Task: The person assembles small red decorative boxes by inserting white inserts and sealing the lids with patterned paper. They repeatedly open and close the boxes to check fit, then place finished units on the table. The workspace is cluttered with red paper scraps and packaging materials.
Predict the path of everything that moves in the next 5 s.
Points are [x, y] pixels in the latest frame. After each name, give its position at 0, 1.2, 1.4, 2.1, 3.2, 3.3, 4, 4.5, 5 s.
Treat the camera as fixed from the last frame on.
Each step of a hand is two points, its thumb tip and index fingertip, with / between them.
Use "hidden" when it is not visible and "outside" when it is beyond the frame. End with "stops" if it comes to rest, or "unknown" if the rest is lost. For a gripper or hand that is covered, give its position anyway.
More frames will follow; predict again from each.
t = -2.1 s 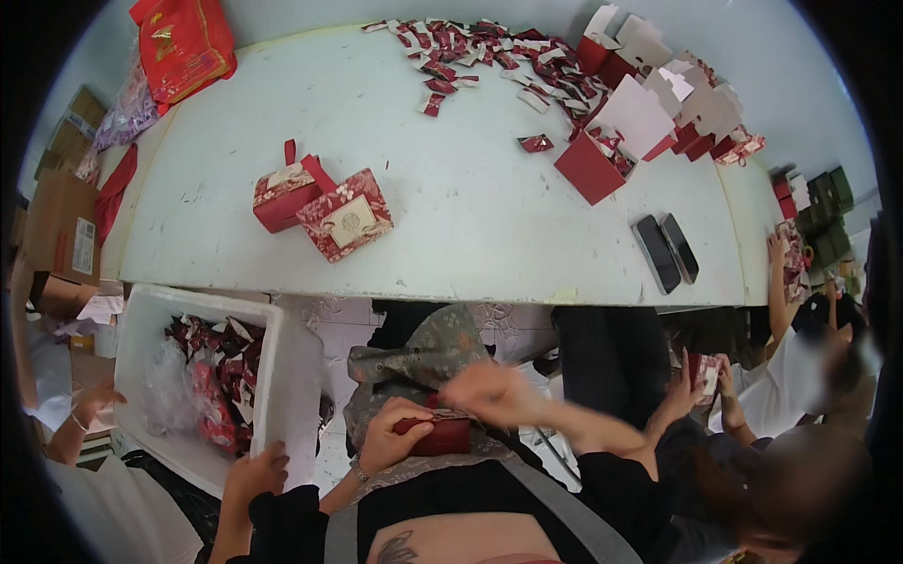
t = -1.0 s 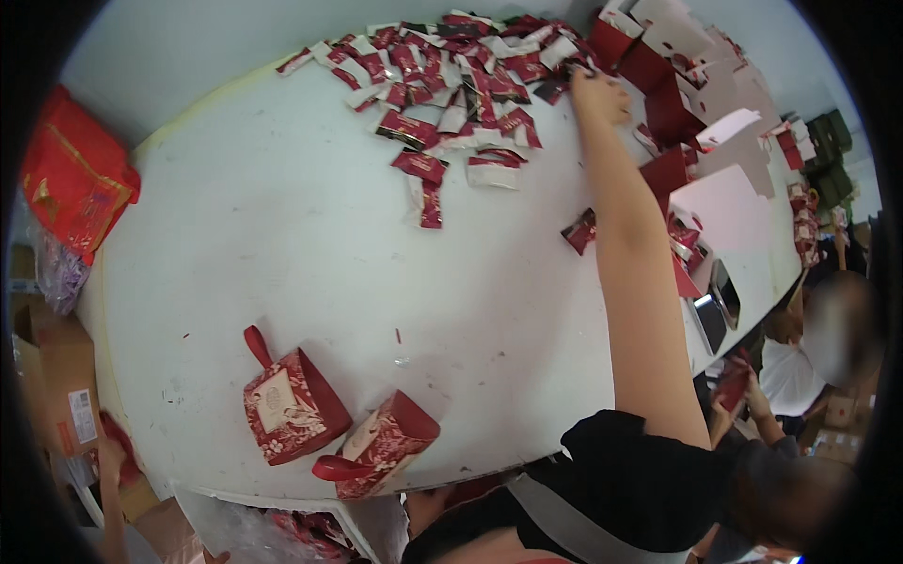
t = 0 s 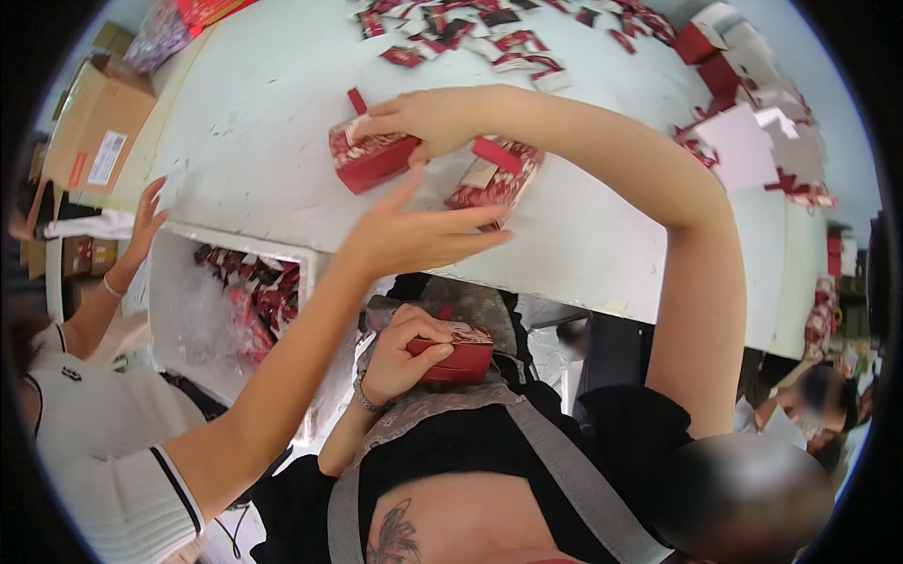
red floral gift box with ribbon loop: [454, 354] [438, 324] [440, 328] [421, 287] [394, 361] [392, 373] [455, 400] [412, 323] [406, 261]
red floral gift box with ribbon loop: [374, 152] [561, 169] stops
pile of red and white candy packets: [473, 31] [473, 31] [473, 31] [467, 32] [205, 270] [216, 301] [227, 317] stops
left hand: [449, 349]/[443, 340] [395, 279]/[399, 277] [402, 292]/[405, 287] [377, 269]/[381, 263] [377, 331]/[389, 319] [374, 345]/[385, 332] [437, 362]/[444, 351] [275, 227]/[317, 208] [224, 231]/[239, 203]
right hand: [420, 159]/[352, 138] [675, 78]/[699, 94] [624, 60]/[638, 69] outside/[663, 20] [172, 252]/[167, 232] [179, 294]/[173, 270] [353, 90]/[362, 73] [676, 28]/[701, 37] outside/[608, 3]

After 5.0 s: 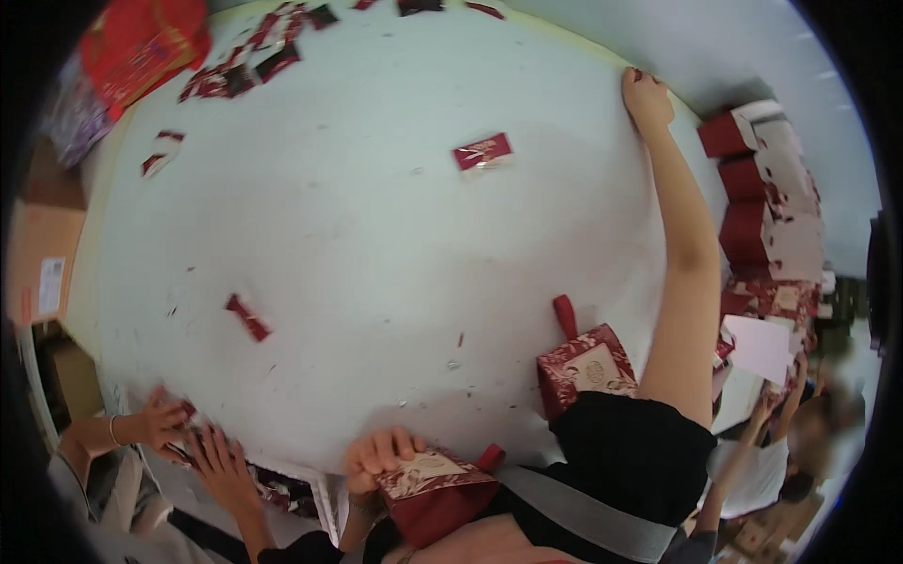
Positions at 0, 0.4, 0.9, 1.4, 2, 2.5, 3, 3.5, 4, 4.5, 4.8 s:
red floral gift box with ribbon loop: [435, 495] [432, 492] [398, 495] outside [404, 455] [332, 394] [315, 435] outside [358, 460] outside [480, 555]
left hand: [230, 472]/[235, 445] [366, 475]/[371, 464] [342, 481]/[346, 475] outside [303, 421]/[325, 423] [289, 364]/[297, 363] [292, 403]/[300, 399] outside [305, 476]/[318, 452] outside/[391, 557] [460, 549]/[458, 543]
right hand: [627, 69]/[638, 77] outside [207, 99]/[220, 60] [185, 409]/[172, 383] [370, 87]/[366, 67] [251, 23]/[261, 11] [138, 205]/[129, 211] [165, 467]/[147, 435] [113, 214]/[109, 185] [220, 480]/[203, 467] [489, 560]/[454, 540]

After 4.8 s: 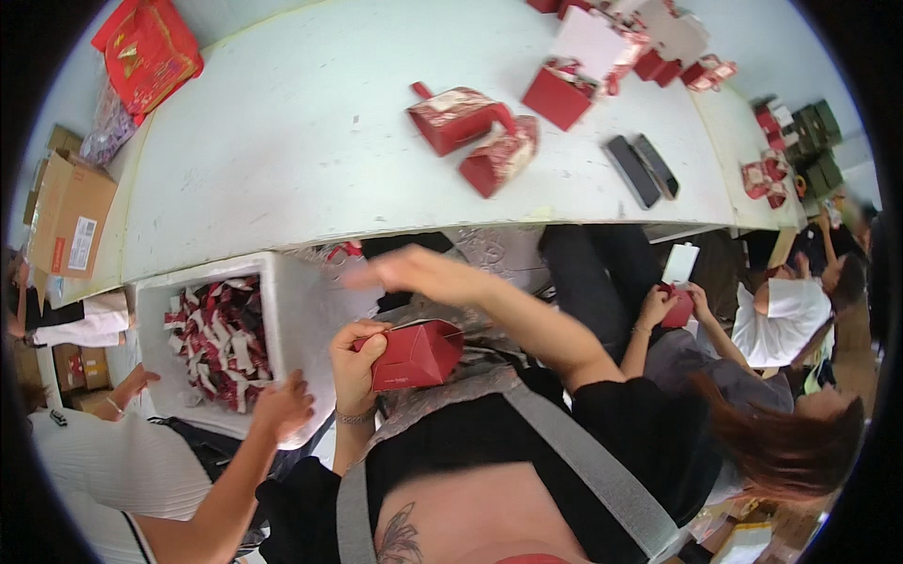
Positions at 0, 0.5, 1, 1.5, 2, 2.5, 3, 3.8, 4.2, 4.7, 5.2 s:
red floral gift box with ribbon loop: [415, 355] [471, 357] [463, 307] [425, 315] [337, 300] [336, 318] [374, 272] [372, 263] [375, 275] [371, 278] [377, 291]
left hand: [382, 336]/[380, 330] [456, 362]/[445, 339] [455, 317]/[451, 308] [421, 325]/[417, 305] [391, 348]/[390, 322] [364, 298]/[352, 253] [333, 267]/[352, 241] [336, 264]/[352, 247] [365, 263]/[373, 244] [341, 283]/[346, 258] [340, 296]/[339, 257]
right hand: [374, 277]/[348, 279] [468, 347]/[458, 337] [464, 315]/[461, 304] [447, 324]/[446, 316] [405, 291]/[386, 287] [415, 275]/[398, 221] [429, 276]/[405, 224] [415, 241]/[381, 233] [445, 249]/[402, 242] [423, 269]/[403, 237] [396, 272]/[372, 254]

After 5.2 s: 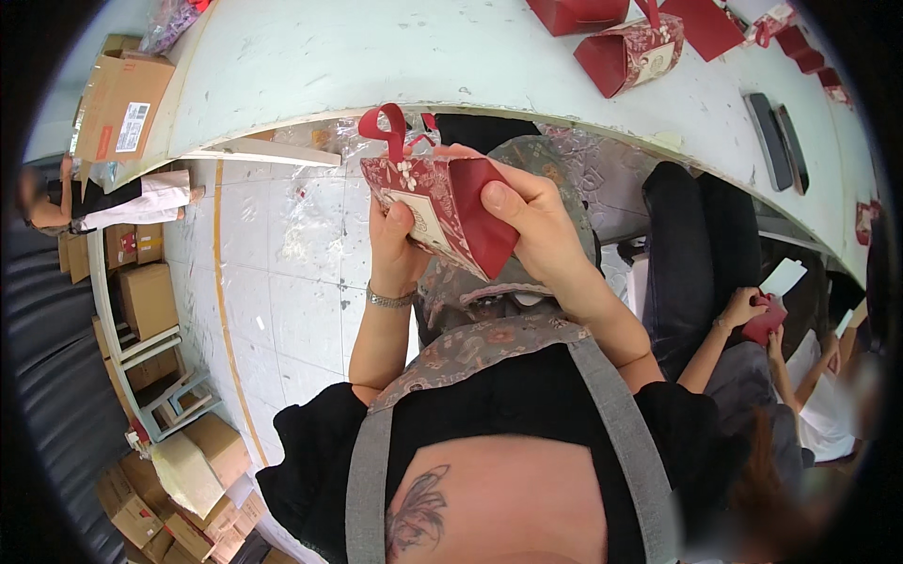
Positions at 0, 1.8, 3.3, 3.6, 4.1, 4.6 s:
red floral gift box with ribbon loop: [444, 211] outside hidden hidden hidden hidden
red gift box with white-lined lid: [708, 24] [657, 1] [514, 286] [517, 286] [512, 275] [507, 274]
left hand: [394, 206]/[406, 153] [526, 57]/outside [512, 310]/[494, 264] [496, 278]/[491, 257] [477, 260]/[485, 245] [467, 258]/[475, 236]
right hand: [480, 186]/[450, 155] [674, 45]/[680, 33] [516, 324]/[515, 291] [533, 278]/[556, 240] [536, 264]/[536, 242] [525, 266]/[527, 248]

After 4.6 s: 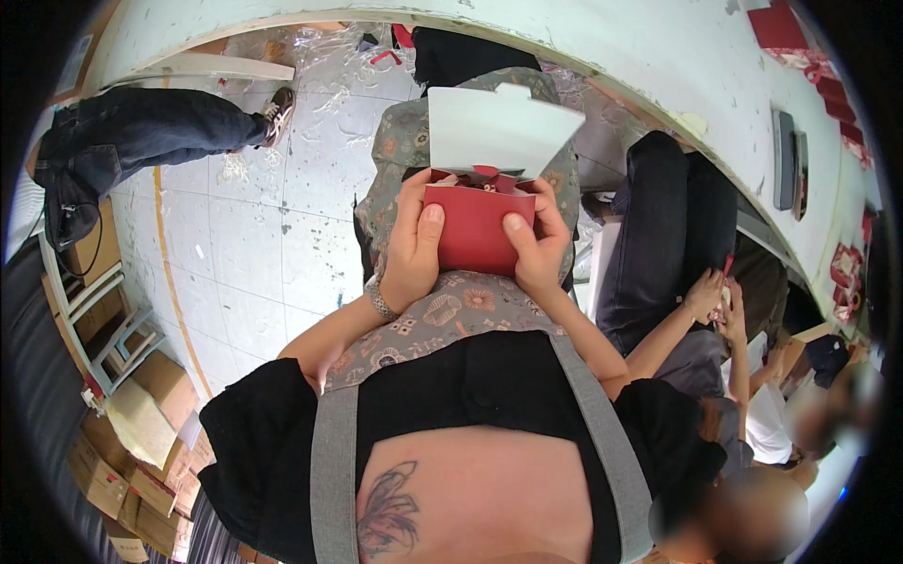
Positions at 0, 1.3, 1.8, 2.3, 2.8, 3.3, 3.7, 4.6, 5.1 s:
red gift box with white-lined lid: [477, 224] [462, 220] [472, 226] [479, 238] [475, 229] [462, 225] [466, 231] [477, 236] [481, 250]
left hand: [434, 204]/[445, 177] [425, 207]/[428, 192] [427, 205]/[431, 207] [463, 223]/[451, 215] [446, 201]/[446, 198] [421, 188]/[429, 180] [436, 197]/[435, 188] [441, 198]/[448, 201] [459, 199]/[457, 168]
right hand: [502, 220]/[505, 199] [497, 221]/[489, 184] [509, 221]/[503, 208] [500, 219]/[506, 199] [498, 197]/[521, 168] [489, 234]/[495, 208] [495, 226]/[494, 205] [509, 222]/[505, 204] [518, 217]/[514, 197]

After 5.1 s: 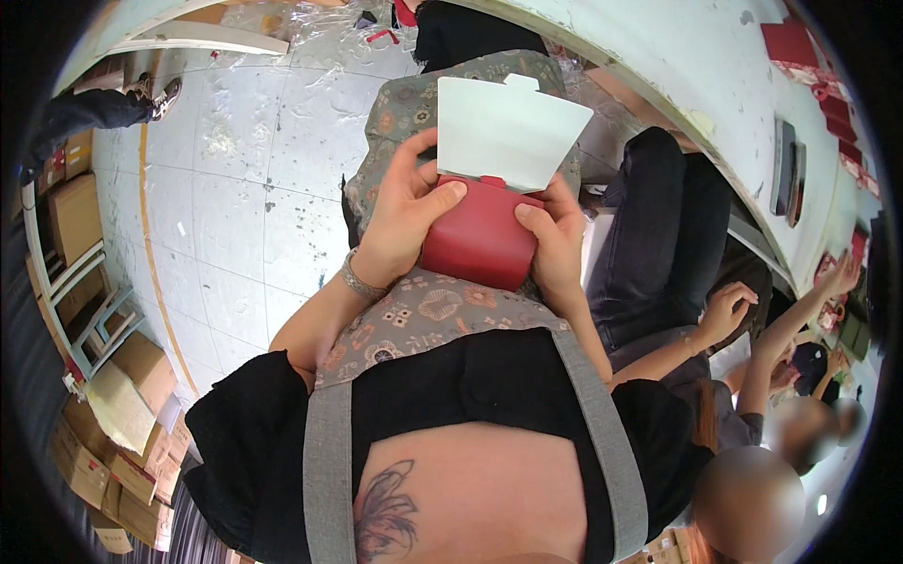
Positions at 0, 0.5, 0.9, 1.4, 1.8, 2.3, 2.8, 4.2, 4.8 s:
red gift box with white-lined lid: [480, 231] [486, 229] [493, 223] [479, 223] [482, 230] [492, 238] [491, 190] [482, 169] [488, 187]
left hand: [461, 176]/[459, 145] [472, 188]/[489, 167] [482, 171]/[490, 157] [469, 164]/[491, 156] [459, 171]/[474, 173] [459, 195]/[475, 190] [482, 227]/[484, 150] [504, 221]/[489, 145] [492, 222]/[484, 177]
right hand: [520, 200]/[517, 179] [526, 198]/[516, 178] [533, 195]/[517, 190] [522, 199]/[510, 197] [510, 233]/[502, 217] [506, 235]/[506, 231] [523, 190]/[513, 171] [518, 191]/[505, 157] [503, 216]/[498, 187]

